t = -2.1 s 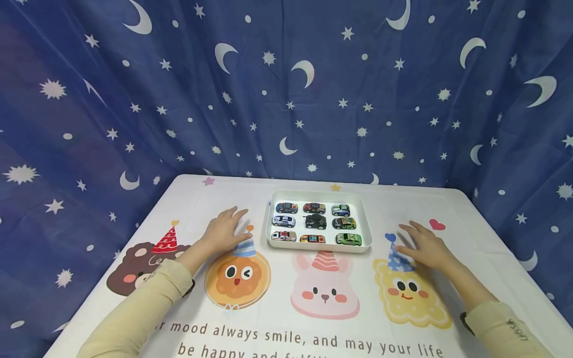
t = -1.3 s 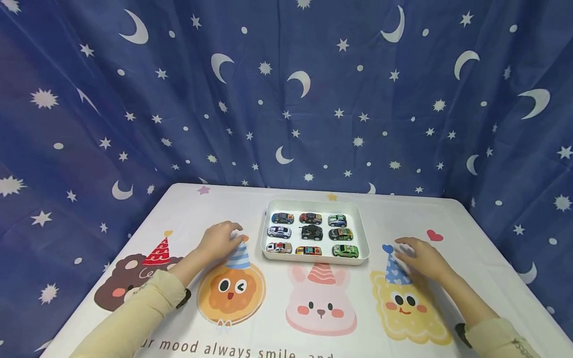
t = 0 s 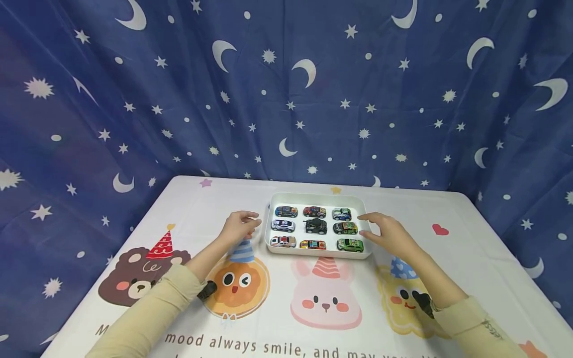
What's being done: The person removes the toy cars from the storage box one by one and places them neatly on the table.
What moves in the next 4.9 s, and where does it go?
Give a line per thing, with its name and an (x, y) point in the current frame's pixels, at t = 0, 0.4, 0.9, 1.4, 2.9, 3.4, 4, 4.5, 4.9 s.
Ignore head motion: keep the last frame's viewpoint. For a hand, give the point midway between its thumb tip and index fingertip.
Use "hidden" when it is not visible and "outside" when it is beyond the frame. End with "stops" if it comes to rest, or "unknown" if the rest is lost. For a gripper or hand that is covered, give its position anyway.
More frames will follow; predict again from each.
left hand: (258, 218) (265, 218) (268, 221) stops
right hand: (359, 225) (344, 218) (327, 215) (312, 212) (282, 208) (285, 213) (286, 212) (288, 208) (288, 207)

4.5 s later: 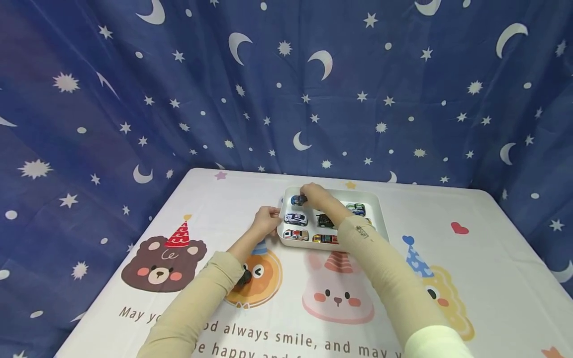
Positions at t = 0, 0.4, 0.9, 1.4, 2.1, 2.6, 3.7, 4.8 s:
blue and orange toy car: (300, 200) (301, 200) (303, 201) (309, 205) (323, 203) (337, 205) (374, 209) (392, 210)
right hand: (301, 203) (301, 202) (302, 202) (309, 205) (322, 204) (336, 206) (372, 210) (390, 209)

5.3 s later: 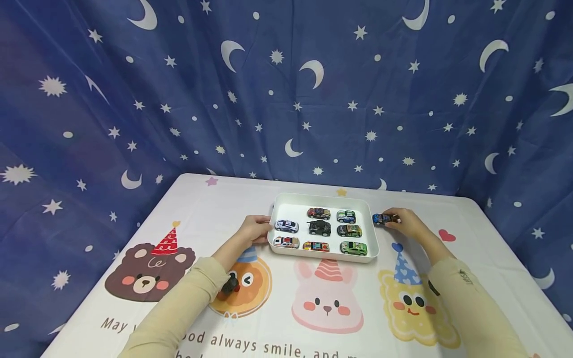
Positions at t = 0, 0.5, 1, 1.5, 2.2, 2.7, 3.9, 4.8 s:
right hand: (383, 219) (383, 222) (384, 223) (382, 222) (379, 213) (371, 211) (327, 209) (302, 209)

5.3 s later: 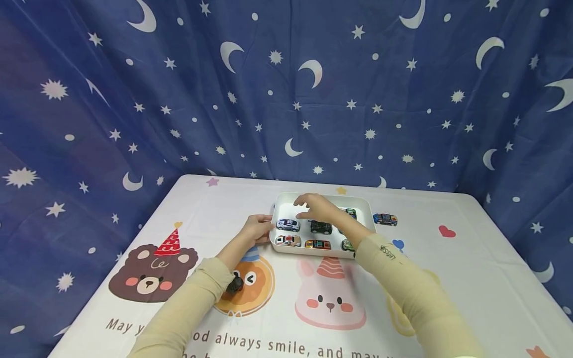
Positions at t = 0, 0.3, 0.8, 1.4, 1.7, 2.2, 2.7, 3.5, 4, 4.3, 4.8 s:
white and blue toy car: (288, 225) (288, 225) (287, 224) (287, 223) (287, 223) (289, 217) (290, 212) (295, 214) (303, 216) (311, 220) (323, 224)
right hand: (294, 211) (288, 216) (286, 224) (289, 226) (288, 225) (291, 219) (292, 214) (296, 215) (304, 217) (311, 220) (324, 223)

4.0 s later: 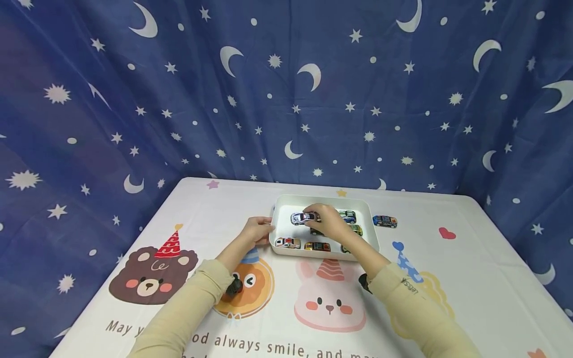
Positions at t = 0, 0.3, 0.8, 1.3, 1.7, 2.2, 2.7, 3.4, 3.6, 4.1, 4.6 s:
white and blue toy car: (303, 218) (311, 222) (322, 225) (337, 226) (356, 227) (379, 229) (392, 230) (388, 234) stops
right hand: (303, 219) (311, 222) (323, 225) (336, 226) (356, 226) (379, 229) (391, 230) (387, 234) stops

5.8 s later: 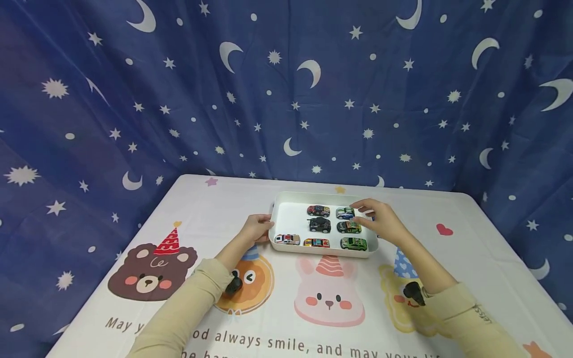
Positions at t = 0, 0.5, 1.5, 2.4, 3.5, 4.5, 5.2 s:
white and red toy car: (287, 239) (287, 239) (287, 239) (286, 238) (286, 236) (295, 233) (309, 237)
right hand: (352, 213) (318, 220) (289, 233) (288, 239) (286, 236) (296, 234) (310, 237)

